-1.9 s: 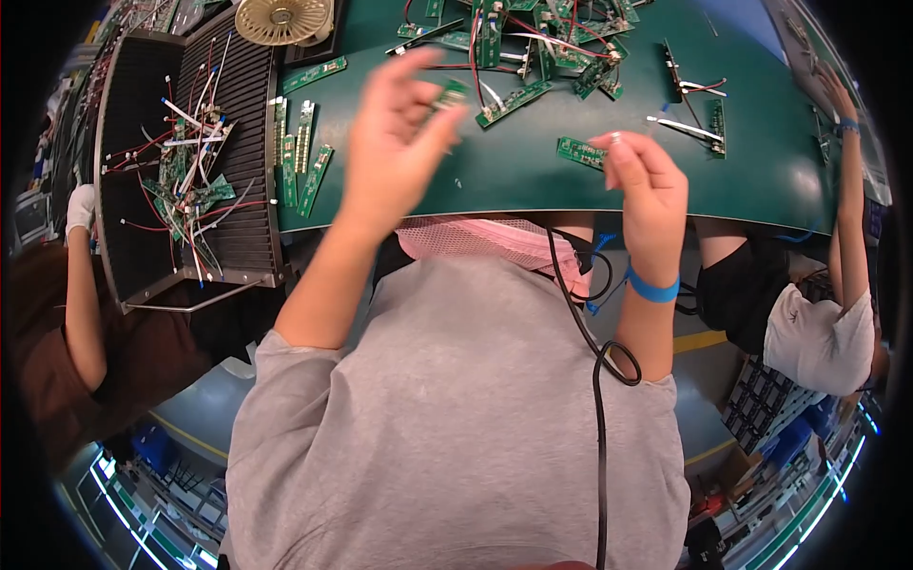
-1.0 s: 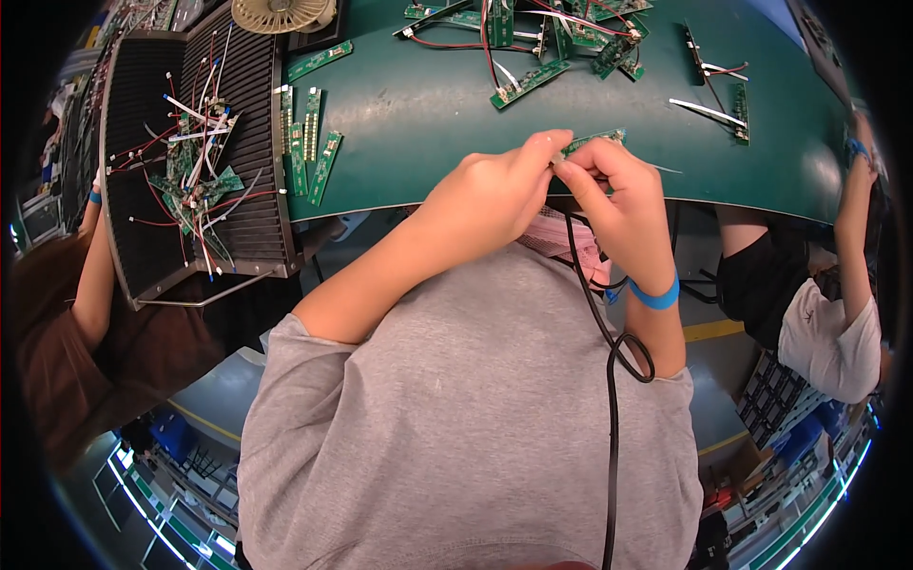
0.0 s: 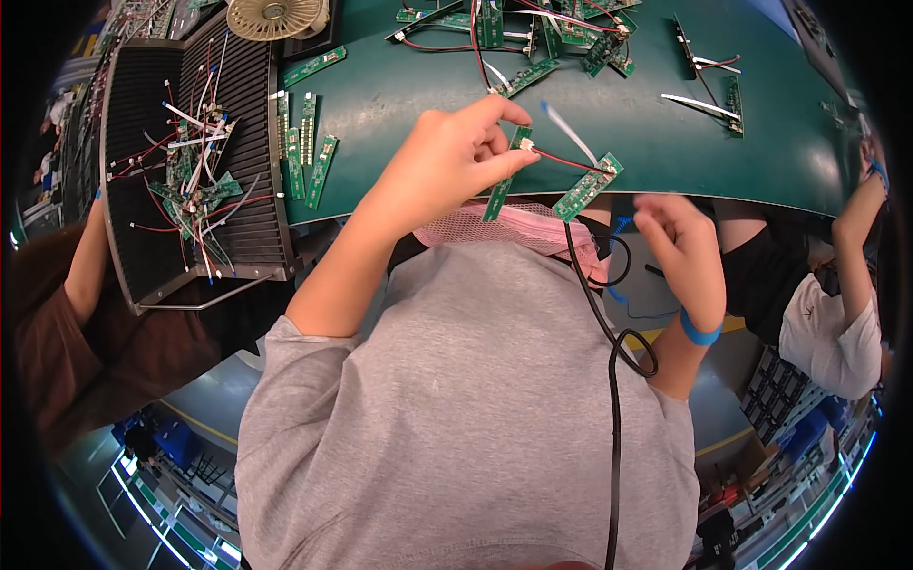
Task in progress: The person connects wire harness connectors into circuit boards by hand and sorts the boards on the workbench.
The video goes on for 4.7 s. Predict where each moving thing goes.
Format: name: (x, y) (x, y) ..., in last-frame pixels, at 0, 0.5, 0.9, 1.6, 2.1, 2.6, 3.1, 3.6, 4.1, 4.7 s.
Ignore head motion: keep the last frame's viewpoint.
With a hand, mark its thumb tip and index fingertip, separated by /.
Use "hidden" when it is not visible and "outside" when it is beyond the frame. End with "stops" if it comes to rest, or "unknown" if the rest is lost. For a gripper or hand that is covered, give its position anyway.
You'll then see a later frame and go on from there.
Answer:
narrow green circuit board: (506, 174) (510, 175) (514, 131) (531, 133) (530, 132) (532, 132) (528, 129) (531, 23) hidden hidden
green circuit board with red wire and ribbon cable: (588, 187) (582, 199) (579, 185) (555, 187) (553, 187) (554, 188) (559, 184) (610, 134) hidden hidden
narrow green circuit board: (308, 128) (308, 128) (308, 128) (308, 128) (308, 128) (308, 128) (308, 128) (308, 128) (337, 111) (370, 93)
green circuit board with red wire and ribbon cable: (735, 105) (735, 105) (735, 105) (735, 105) (735, 105) (735, 105) (735, 105) (735, 105) (729, 92) (713, 105)
narrow green circuit board: (321, 172) (321, 172) (321, 172) (321, 172) (321, 172) (321, 172) (321, 172) (321, 172) (305, 106) (376, 115)
left hand: (527, 159)/(519, 129) (535, 172)/(531, 136) (534, 152)/(524, 116) (515, 108)/(492, 102) (512, 107)/(489, 101) (515, 110)/(492, 103) (526, 131)/(502, 109) (548, 30)/(526, 7) (348, 134)/(317, 108) (370, 110)/(344, 95)
right hand: (645, 223)/(644, 207) (569, 142)/(556, 147) (590, 117)/(582, 131) (566, 144)/(551, 145) (568, 143)/(555, 146) (566, 145)/(556, 153) (559, 147)/(555, 158) (646, 88)/(644, 83) (707, 121)/(715, 111) (670, 137)/(673, 120)

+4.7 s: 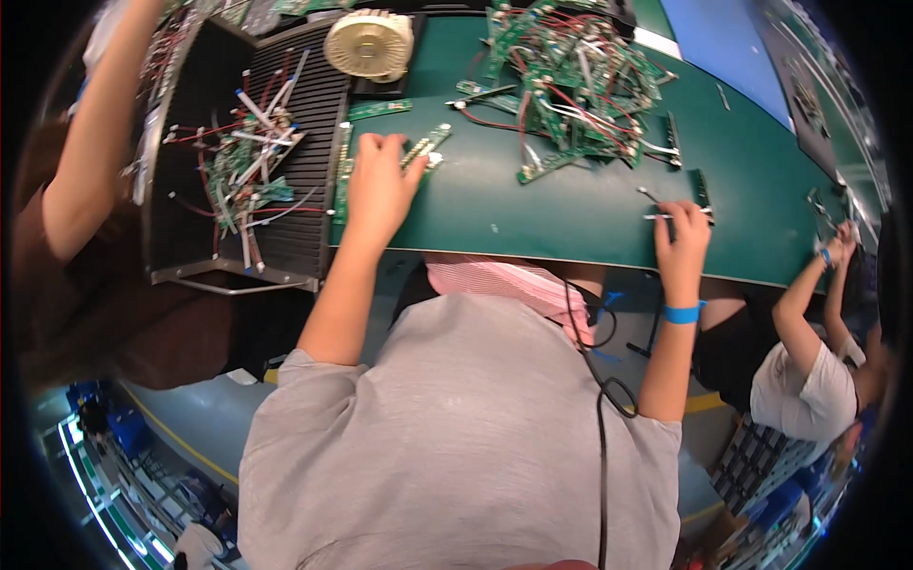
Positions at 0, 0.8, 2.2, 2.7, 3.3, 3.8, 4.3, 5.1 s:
narrow green circuit board: (425, 145) (516, 185) (560, 211) (532, 268) (536, 273) (492, 198) (495, 181) (495, 181)
green circuit board with red wire and ribbon cable: (700, 194) (635, 198) (575, 235) hidden hidden (543, 199) (536, 217) (554, 227)
left hand: (420, 160)/(400, 140) (515, 192)/(524, 161) (559, 230)/(563, 193) (548, 252)/(530, 238) (547, 250)/(527, 235) (505, 167)/(500, 165) (360, 209)/(348, 209) (284, 161)/(209, 197)
right hand: (662, 220)/(666, 206) (599, 207)/(600, 199) (575, 206)/(582, 219) (557, 230)/(565, 233) (550, 233)/(558, 236) (585, 218)/(565, 192) (567, 205)/(562, 210) (592, 226)/(579, 233)

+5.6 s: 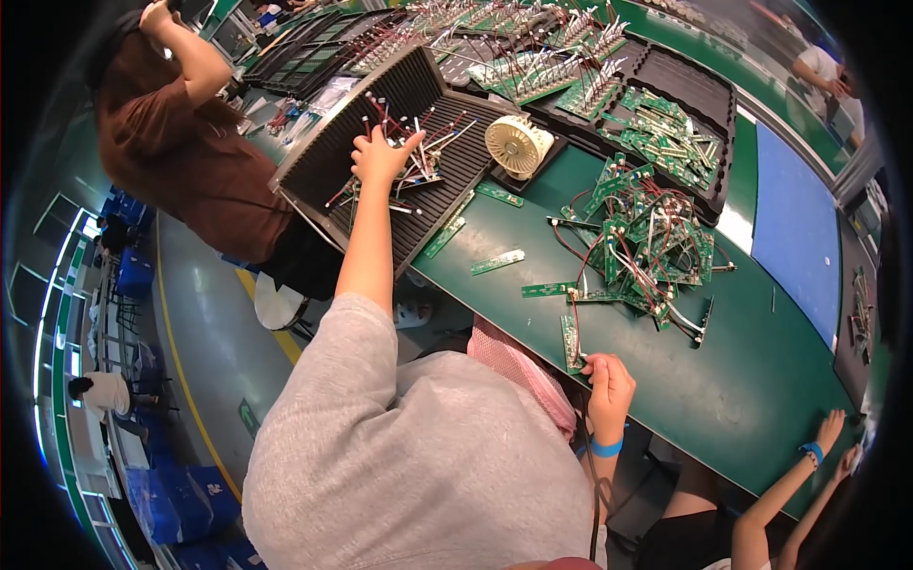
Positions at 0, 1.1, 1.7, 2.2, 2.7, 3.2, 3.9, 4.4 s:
tangled bunch of wired circuit boards: (399, 157) (408, 165) (408, 156) (402, 97) (649, 230) (778, 363) (756, 369) (756, 369)
left hand: (423, 137)/(374, 128) (442, 146)/(427, 137) (427, 124)/(421, 117) (418, 15)/(410, 14) unknown

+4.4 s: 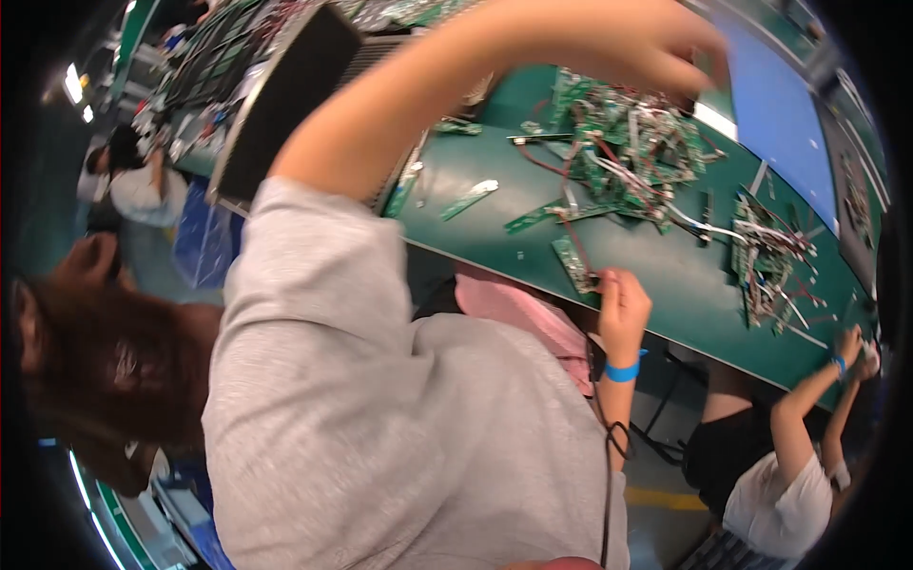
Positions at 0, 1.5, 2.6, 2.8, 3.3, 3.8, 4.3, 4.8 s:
narrow green circuit board: (534, 218) (534, 218) (534, 218) (534, 218) (534, 218) (536, 223) (563, 258) (577, 260)
green circuit board with red wire and ribbon cable: (573, 265) (584, 263) (597, 279) (596, 273) (597, 266) (581, 263) (597, 251) (601, 241)
green circuit board with red wire and ribbon cable: (355, 178) (355, 178) (481, 125) (705, 126) hidden hidden hidden hidden
left hand: (690, 91)/(695, 84) (445, 174)/(443, 161) (474, 139)/(458, 132) (694, 134)/(674, 108) (537, 222)/(543, 195) (533, 236)/(542, 211) (564, 236)/(562, 224) (574, 257)/(573, 240)
right hand: (609, 272)/(602, 275) (642, 260)/(621, 239) (670, 263)/(648, 235) (660, 262)/(639, 234) (648, 257)/(615, 235) (611, 245)/(591, 240) (582, 272)/(585, 275) (590, 271)/(591, 277)

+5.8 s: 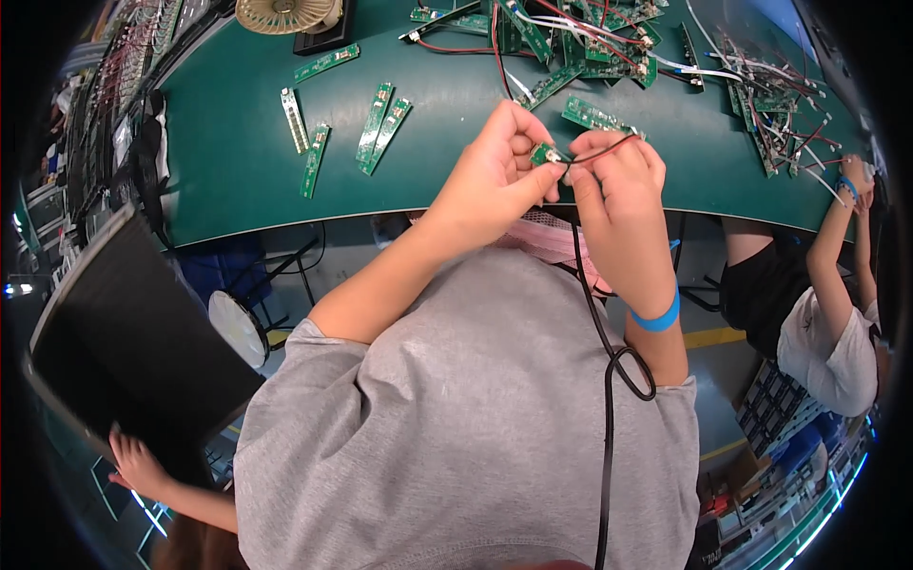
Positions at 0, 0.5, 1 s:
green circuit board with red wire and ribbon cable: (601, 121) (632, 134) hidden
left hand: (560, 168)/(543, 141) (566, 154)/(547, 121) outside
right hand: (579, 173)/(581, 171) (600, 184)/(605, 168) (705, 139)/(714, 111)

